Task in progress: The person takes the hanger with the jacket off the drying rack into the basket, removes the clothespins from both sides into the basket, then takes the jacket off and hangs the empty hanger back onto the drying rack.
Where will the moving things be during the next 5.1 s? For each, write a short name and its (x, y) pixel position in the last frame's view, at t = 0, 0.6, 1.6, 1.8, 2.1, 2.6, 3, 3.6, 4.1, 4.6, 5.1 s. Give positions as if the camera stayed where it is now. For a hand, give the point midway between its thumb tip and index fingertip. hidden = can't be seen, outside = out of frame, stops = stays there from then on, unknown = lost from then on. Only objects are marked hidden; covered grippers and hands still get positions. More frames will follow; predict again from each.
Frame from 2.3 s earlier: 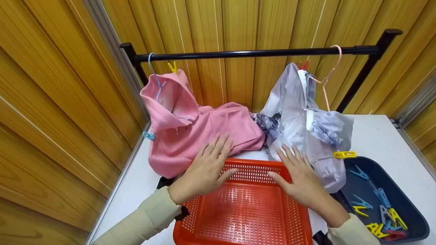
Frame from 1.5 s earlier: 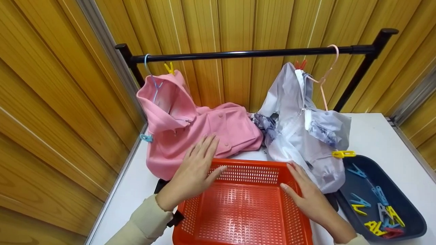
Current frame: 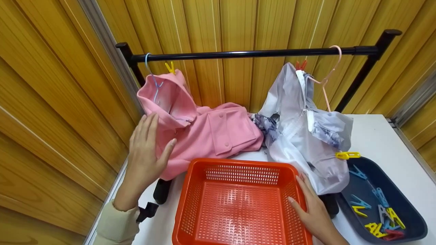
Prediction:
light blue hanger: (157, 84) (157, 84) (157, 84) (157, 84) (157, 84) (157, 83) (156, 83) (153, 77) (157, 76) (162, 82) (169, 89)
yellow clothespin: (170, 67) (170, 67) (170, 67) (170, 67) (170, 67) (170, 67) (168, 66) (168, 59) (171, 48) (178, 49) (184, 58)
light blue clothespin: (146, 138) (146, 138) (146, 138) (146, 138) (146, 138) (146, 138) (147, 138) (145, 135) (146, 139) (149, 146) (151, 152)
left hand: (170, 131) (155, 129) (149, 131) (149, 131) (153, 132) (161, 139) (161, 142) (161, 135) (161, 131) (159, 139) (161, 145)
right hand: (295, 187) (301, 192) stops

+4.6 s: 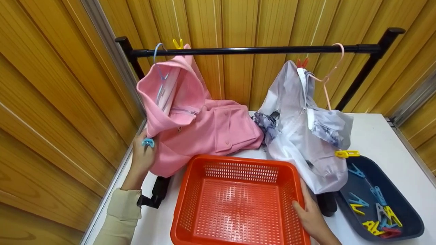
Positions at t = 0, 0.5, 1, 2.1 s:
pink hooded jacket: (193, 124) (195, 126) (199, 130) (206, 128)
light blue hanger: (163, 78) (169, 85) (176, 94) (194, 115)
yellow clothespin: (178, 44) (185, 54) (194, 61) (216, 75)
light blue clothespin: (149, 142) (151, 148) (153, 156) (157, 170)
left hand: (159, 136) (160, 142) (161, 149) (171, 156)

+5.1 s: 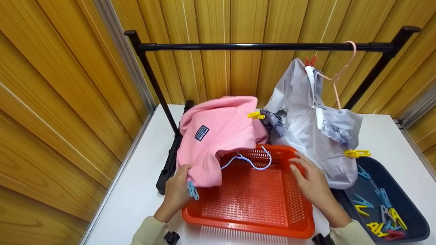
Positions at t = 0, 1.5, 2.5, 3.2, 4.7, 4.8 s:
right hand: (294, 165) (274, 130) (264, 122) (263, 121) (276, 126) (277, 126)

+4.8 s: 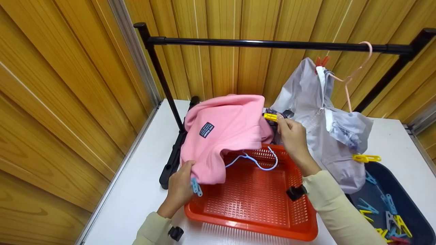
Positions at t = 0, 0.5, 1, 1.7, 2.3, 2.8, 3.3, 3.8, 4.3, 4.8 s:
yellow clothespin: (270, 117) (278, 119) (292, 118) (326, 110) (367, 107) (396, 115) (422, 122) hidden hidden hidden
right hand: (284, 127) (290, 130) (303, 129) (333, 125) (367, 123) (393, 126) (412, 132) (401, 126) (371, 123) (348, 126)

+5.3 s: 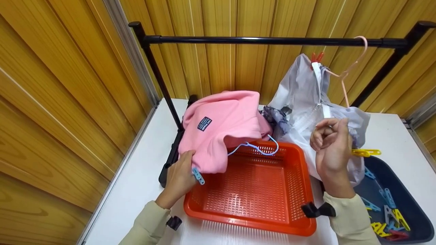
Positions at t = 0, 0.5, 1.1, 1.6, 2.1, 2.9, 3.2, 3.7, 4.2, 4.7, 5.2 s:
light blue hanger: (247, 144) (248, 141) stops
light blue clothespin: (198, 176) (201, 173) (204, 168) stops
right hand: (336, 125) (321, 128) (298, 135) (278, 141) (255, 153) (230, 171) (223, 176) (215, 178) (213, 182) (217, 181) (221, 181)

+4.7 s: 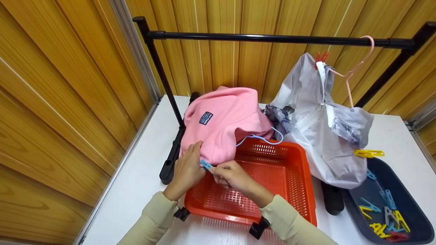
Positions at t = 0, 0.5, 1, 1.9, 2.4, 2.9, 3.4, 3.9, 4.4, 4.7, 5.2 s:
light blue hanger: (253, 137) (252, 136) (250, 138) (273, 143) (249, 146) stops
light blue clothespin: (207, 166) (208, 167) (215, 164) (241, 145) (261, 132) (282, 121) (309, 116) (348, 114) (377, 113) (397, 115) outside
right hand: (219, 178) (222, 179) (230, 175) (254, 157) (271, 147) (284, 137) (308, 133) (344, 128) (373, 127) (395, 129) (431, 134)

